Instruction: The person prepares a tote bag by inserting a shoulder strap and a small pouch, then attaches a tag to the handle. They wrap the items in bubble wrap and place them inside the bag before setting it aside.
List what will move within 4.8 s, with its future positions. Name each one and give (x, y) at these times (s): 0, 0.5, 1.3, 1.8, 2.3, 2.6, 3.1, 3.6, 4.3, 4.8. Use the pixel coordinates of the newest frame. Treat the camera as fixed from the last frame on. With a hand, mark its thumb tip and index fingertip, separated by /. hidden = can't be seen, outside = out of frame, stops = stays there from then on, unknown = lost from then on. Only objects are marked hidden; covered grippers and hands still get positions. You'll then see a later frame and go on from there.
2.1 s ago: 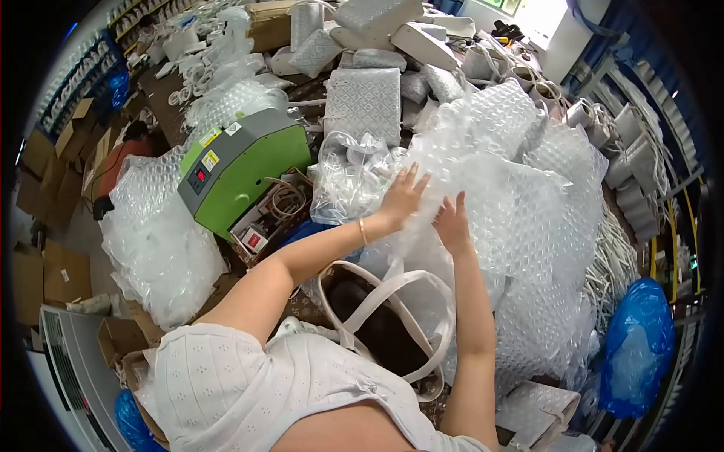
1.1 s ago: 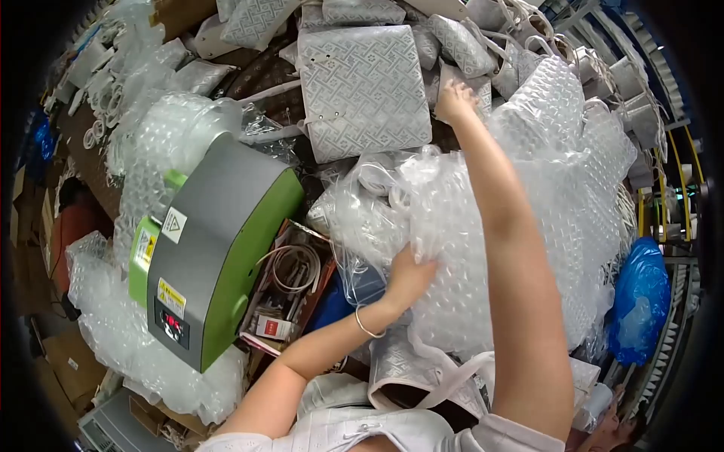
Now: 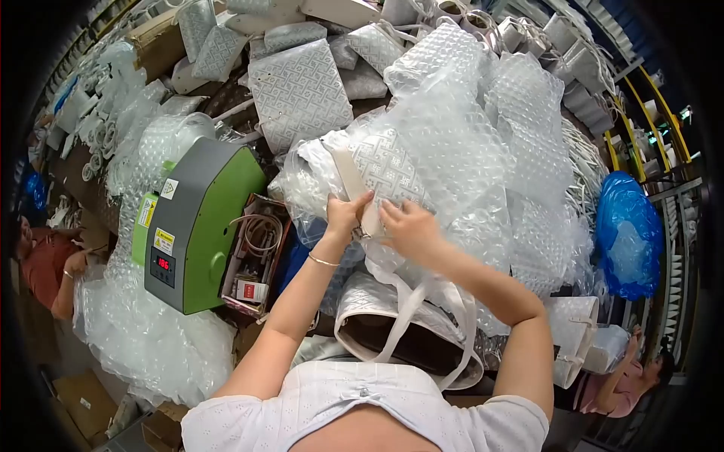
white patterned tote bag: (407, 328) (407, 328) (407, 328) (414, 342) (381, 353) (377, 371) (365, 437) (427, 388) (474, 378) (473, 353)
small patterned zip pouch: (379, 169) (368, 168) (530, 268) (605, 331) (485, 330) (428, 288) (411, 322) (424, 323) (440, 324) (440, 324)
bubble wrap sheet: (441, 169) (432, 161) (560, 351) (608, 348) (472, 371) (423, 344) (404, 352) (413, 349) (438, 347) (438, 347)
left hand: (362, 188)/(362, 187) (345, 177)/(343, 179) (528, 449)/(546, 448) (401, 345)/(406, 337) (362, 441)/(370, 441) (349, 442)/(357, 443) (339, 427)/(307, 384) (393, 353)/(412, 347) (482, 390)/(495, 389) (498, 364)/(506, 362)
right hand: (384, 235)/(383, 209) (467, 119)/(478, 124) (590, 339)/(590, 319) (610, 390)/(621, 376) (501, 419)/(517, 405) (473, 378)/(471, 363) (460, 395)/(456, 383) (462, 366)/(455, 354) (515, 360)/(517, 358) (486, 358)/(489, 358)

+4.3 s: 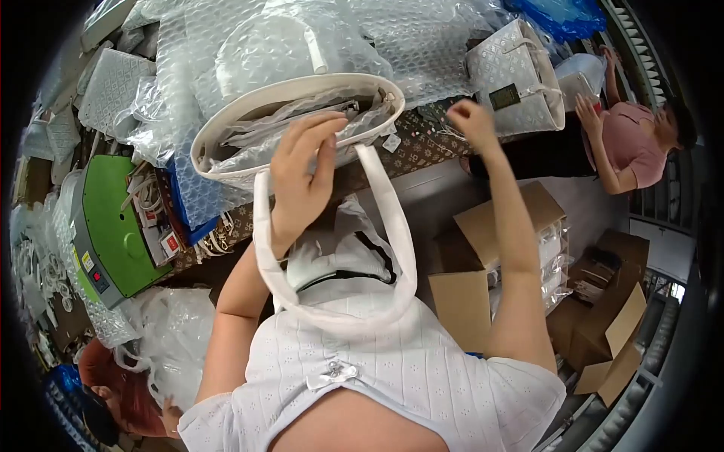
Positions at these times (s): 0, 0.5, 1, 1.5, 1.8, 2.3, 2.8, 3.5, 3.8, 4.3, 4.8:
white patterned tote bag: (296, 130) (319, 115) (295, 124) stops
black hang tag with string: hidden (439, 129) (394, 105) (361, 166) (364, 175) (359, 174) (357, 176) (366, 154) (343, 169) (372, 174) (373, 171)
left hand: (330, 139)/(344, 122) (374, 107)/(386, 98) (354, 121)/(369, 107) (358, 175)/(362, 165) (374, 186)/(377, 173) (353, 170)/(365, 163) (344, 178)/(344, 177) (339, 107)/(346, 111) (346, 113)/(352, 115) (369, 140)/(370, 138) (364, 134)/(369, 141)
right hand: (448, 112)/(450, 110) (435, 142)/(438, 140) (399, 116)/(403, 119) (374, 164)/(374, 170) (384, 155)/(378, 164) (368, 181)/(366, 185) (399, 169)/(391, 168) (403, 97)/(396, 101) (407, 79)/(400, 85) (394, 155)/(396, 146) (383, 157)/(383, 157)

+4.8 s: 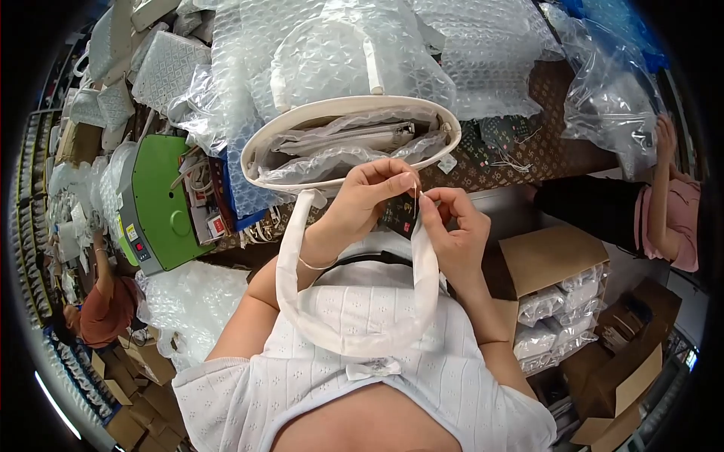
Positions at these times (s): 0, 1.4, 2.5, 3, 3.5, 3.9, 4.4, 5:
white patterned tote bag: (351, 141) (351, 141) (310, 154) (360, 163) (356, 165) (319, 161) (305, 167) (327, 162)
black hang tag with string: (412, 215) (421, 193) hidden hidden hidden hidden hidden hidden
left hand: (408, 177)/(413, 183) (398, 181)/(403, 186) (344, 240)/(353, 225) (338, 179)/(344, 158) (291, 212)/(296, 199) (259, 156)/(261, 157) (306, 199)/(307, 194) (283, 217)/(281, 200)
right hand: (425, 202)/(426, 201) (427, 236)/(430, 223) (378, 371)/(363, 320) (319, 139)/(319, 131) (326, 159)/(328, 159) (316, 51)/(334, 61) (190, 133)/(202, 113) (319, 196)/(319, 187)

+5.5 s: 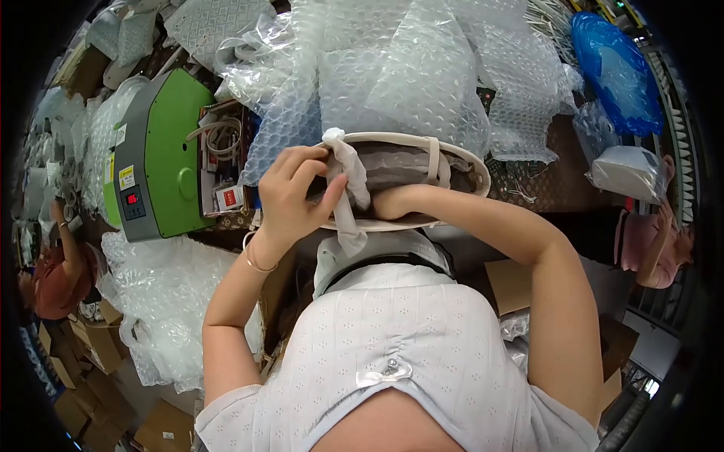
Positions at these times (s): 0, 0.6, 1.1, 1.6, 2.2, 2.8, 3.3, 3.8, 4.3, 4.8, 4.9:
white patterned tote bag: (398, 181) (423, 156) (618, 153) (592, 149) stops
white patterned tote bag: (215, 25) (215, 25) (215, 25) (216, 10) outside (371, 54) (430, 162) (408, 171) (397, 185) (401, 142) (401, 142)
left hand: (350, 187)/(326, 172) (356, 169)/(357, 115) (367, 9)/outside (202, 27)/(192, 42) outside (375, 105)/(378, 89) (388, 159)/(356, 155) (356, 280)/(367, 265) (353, 260)/(363, 245) (194, 0)/outside outside
right hand: (369, 211)/(369, 210) (466, 182)/(478, 173) (630, 176)/(640, 176) (602, 112)/(613, 114) outside (539, 1)/outside (530, 76)/(519, 57) (445, 4)/outside (391, 70)/(386, 57) (236, 60)/(238, 60) (236, 65)/(240, 62)

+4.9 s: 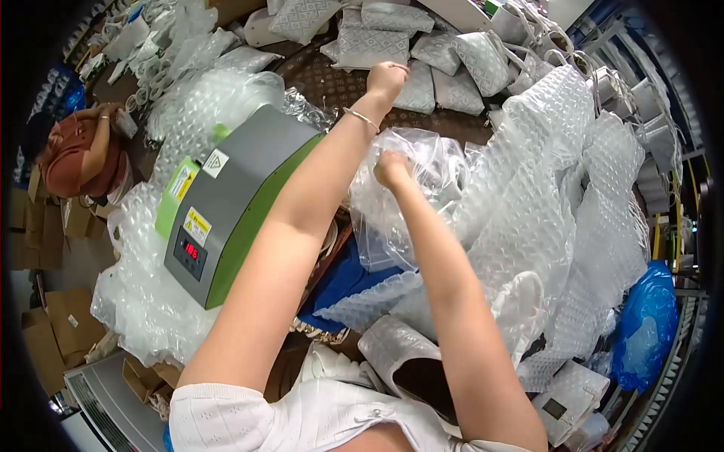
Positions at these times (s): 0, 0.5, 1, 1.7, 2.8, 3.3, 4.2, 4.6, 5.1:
small patterned zip pouch: (415, 87) (411, 90) (456, 65) (410, 321) (660, 342) (643, 313) (604, 236) (645, 232) (398, 222)
bubble wrap sheet: hidden hidden hidden (557, 348) (490, 72) (468, 187) (434, 182) (437, 175) (443, 191)
coiled white shoulder strap: hidden (395, 173) (402, 167) (498, 398) hidden hidden hidden hidden hidden
left hand: (403, 72)/(407, 74) (400, 87)/(391, 95) (421, 52)/(427, 53) (316, 361)/(318, 319) (362, 15)/outside (386, 247)/(434, 237) (382, 205)/(399, 196) (379, 201)/(393, 185) (354, 243)/(382, 229)
right hand: (372, 167)/(377, 164) (367, 160)/(367, 160) (377, 169)/(380, 162) (512, 400)/(515, 380) (647, 374)/(650, 348) (644, 350)/(643, 321) (595, 254)/(565, 216) (612, 220)/(570, 183) (453, 233)/(441, 208)

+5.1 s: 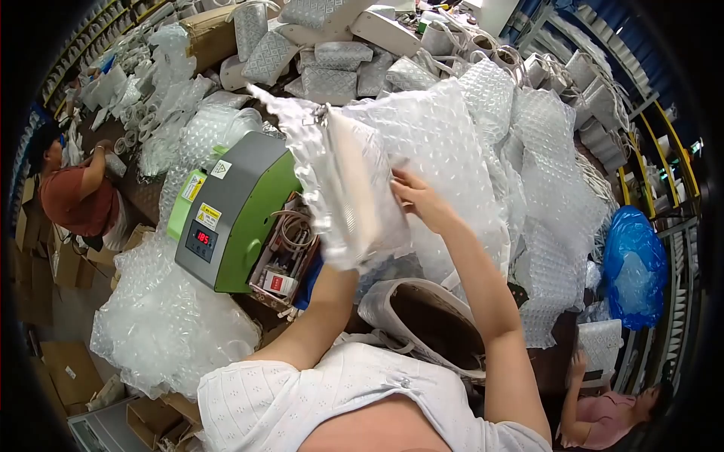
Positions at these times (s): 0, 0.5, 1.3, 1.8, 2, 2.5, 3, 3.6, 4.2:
small patterned zip pouch: (364, 186) (291, 235) (304, 245) (277, 232) (417, 177) (472, 179) (430, 176) (381, 169) (448, 228)
bubble wrap sheet: (396, 169) (382, 178) (394, 182) (409, 176) (329, 175) (370, 186) (400, 173) (364, 190) (436, 214)
left hand: (335, 215)/(355, 201) (349, 204)/(336, 195) (375, 216)/(386, 202) (335, 207)/(358, 190) (304, 189)/(331, 170) (318, 165)/(329, 158) (373, 180)/(375, 180) (336, 208)/(351, 200) (377, 168)/(376, 137)
right hand: (403, 178)/(392, 170) (353, 220)/(354, 213) (304, 213)/(315, 204) (295, 242)/(308, 204) (487, 213)/(499, 194) (495, 211)/(514, 217) (450, 196)/(461, 191) (454, 196)/(452, 190) (529, 176)/(490, 145)

